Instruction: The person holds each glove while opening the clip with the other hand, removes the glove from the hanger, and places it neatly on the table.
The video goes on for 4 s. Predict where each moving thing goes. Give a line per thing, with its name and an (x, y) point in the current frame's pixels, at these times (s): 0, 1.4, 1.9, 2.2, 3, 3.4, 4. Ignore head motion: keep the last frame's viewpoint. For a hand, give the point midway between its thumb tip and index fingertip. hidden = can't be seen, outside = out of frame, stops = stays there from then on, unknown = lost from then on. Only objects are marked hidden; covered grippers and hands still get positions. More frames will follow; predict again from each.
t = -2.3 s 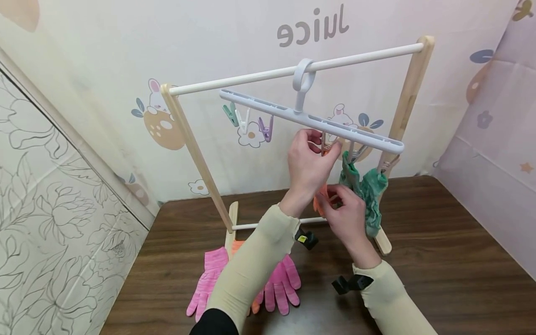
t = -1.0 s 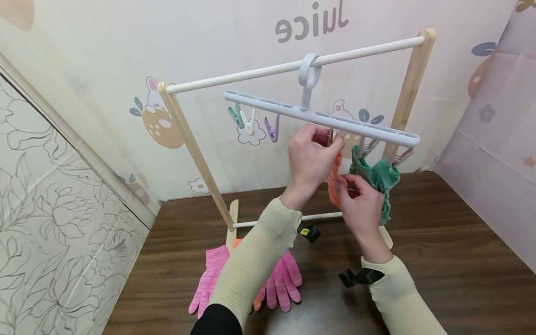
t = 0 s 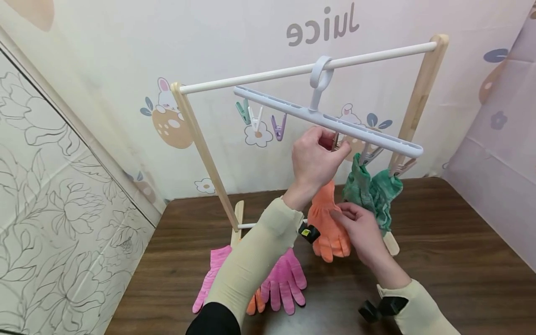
orange glove: (327, 225) (325, 276) stops
green glove: (358, 183) (358, 183) (358, 183) (358, 183) (348, 201) (347, 196) (342, 206)
left hand: (350, 141) (354, 141) (354, 142) (355, 141) (357, 143) (356, 142) (368, 153)
right hand: (340, 209) (340, 254) (351, 230) (370, 206) (371, 186) (372, 187) (369, 190)

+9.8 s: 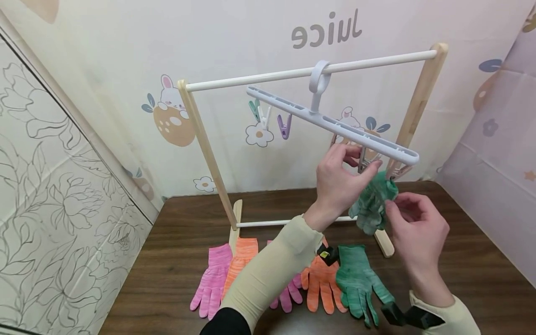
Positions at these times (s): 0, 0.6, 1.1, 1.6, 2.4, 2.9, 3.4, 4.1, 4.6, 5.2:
green glove: (374, 203) (378, 204) (372, 204) (374, 208) (374, 223) (380, 232) (388, 236) (406, 250) (406, 277) (403, 281)
pink clip: (399, 171) (399, 171) (394, 173) (393, 174) (390, 173) (391, 170) (396, 168) (395, 156) stops
left hand: (381, 158) (386, 165) (404, 172) (408, 171) (403, 171) (401, 168) (403, 166) (355, 196) (319, 220) (302, 259)
right hand: (403, 200) (401, 198) (391, 200) (388, 202) (392, 206) (401, 215) (415, 223) (430, 228) (415, 250) (410, 251)

